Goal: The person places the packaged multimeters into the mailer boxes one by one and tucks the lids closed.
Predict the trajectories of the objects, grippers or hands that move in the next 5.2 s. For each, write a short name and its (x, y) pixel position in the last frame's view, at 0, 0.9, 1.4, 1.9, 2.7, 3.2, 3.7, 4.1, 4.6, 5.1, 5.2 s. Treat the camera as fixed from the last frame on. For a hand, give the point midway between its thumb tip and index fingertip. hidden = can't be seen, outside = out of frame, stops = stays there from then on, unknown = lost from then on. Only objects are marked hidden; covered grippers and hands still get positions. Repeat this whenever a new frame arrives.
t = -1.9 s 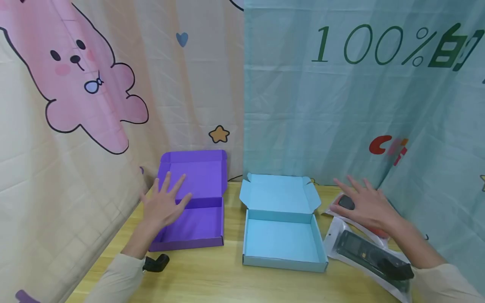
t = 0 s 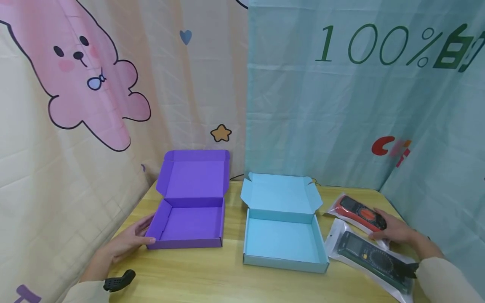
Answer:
red multimeter in plastic bag: (361, 215) (364, 213) (370, 204) (366, 193) (344, 186) (331, 188) (316, 189) (303, 191) (285, 192) (267, 193) (262, 193)
right hand: (373, 223) (380, 222) (385, 213) (380, 203) (357, 195) (342, 195) (328, 195) (314, 197) (295, 198) (274, 198) (270, 198)

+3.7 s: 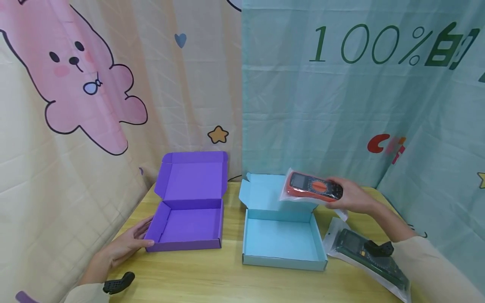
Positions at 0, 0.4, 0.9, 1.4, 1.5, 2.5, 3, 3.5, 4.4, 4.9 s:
red multimeter in plastic bag: (313, 188) (300, 190) (283, 192) (264, 193) (260, 193) (224, 198) (205, 205) (189, 214) (187, 221) (189, 221)
right hand: (325, 194) (311, 196) (293, 197) (272, 198) (268, 198) (232, 201) (214, 206) (200, 217) (193, 219) (199, 203)

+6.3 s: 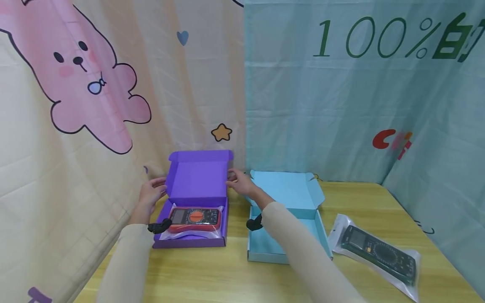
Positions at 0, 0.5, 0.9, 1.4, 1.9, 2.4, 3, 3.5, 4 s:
purple mailer box: (195, 201) (194, 200) (194, 199) (193, 199) (192, 200) (191, 202) (190, 209) stops
left hand: (163, 183) (160, 187) (162, 189) (160, 191) (160, 194) (159, 199) (160, 203) (159, 203) (154, 202)
right hand: (224, 178) (223, 181) (223, 183) (222, 184) (221, 187) (221, 191) (221, 198) (222, 201) (223, 193)

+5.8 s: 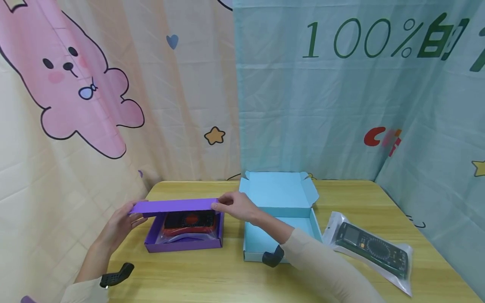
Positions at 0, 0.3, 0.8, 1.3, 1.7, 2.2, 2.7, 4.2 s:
left hand: (135, 205) (137, 209) (138, 214) (142, 220) (143, 225) (145, 228) (147, 232) (145, 242)
right hand: (211, 205) (211, 207) (210, 212) (211, 220) (212, 224) (213, 229) (214, 232) (196, 241)

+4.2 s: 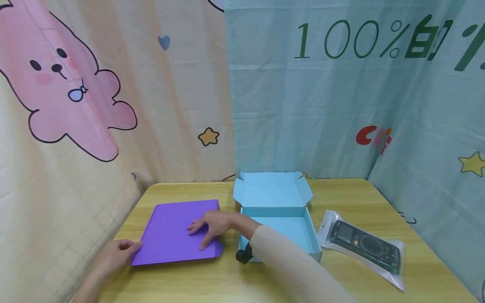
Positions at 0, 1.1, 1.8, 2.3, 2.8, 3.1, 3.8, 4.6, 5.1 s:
left hand: (138, 246) (137, 252) (136, 252) (137, 244) (157, 238) (164, 243) stops
right hand: (191, 243) (190, 244) (190, 240) (192, 232) (198, 229) (201, 243) (208, 249) (213, 247) (210, 251)

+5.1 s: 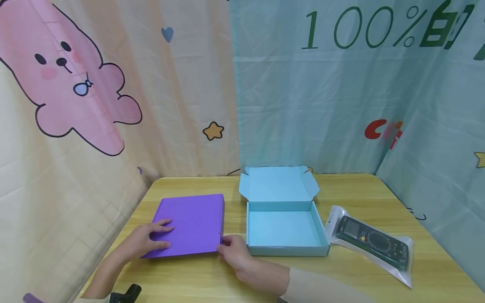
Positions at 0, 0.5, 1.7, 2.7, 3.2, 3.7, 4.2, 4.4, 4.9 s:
purple mailer box: (188, 226) (188, 225) (188, 226) (188, 225) (188, 222) (189, 222) (189, 220) (192, 215) (193, 207)
left hand: (170, 238) (170, 238) (169, 238) (164, 242) (164, 239) (164, 238) (161, 235) (161, 228) (163, 217)
right hand: (215, 245) (216, 244) (206, 237) (208, 237) (207, 236) (207, 236) (210, 231) (212, 224) (211, 217)

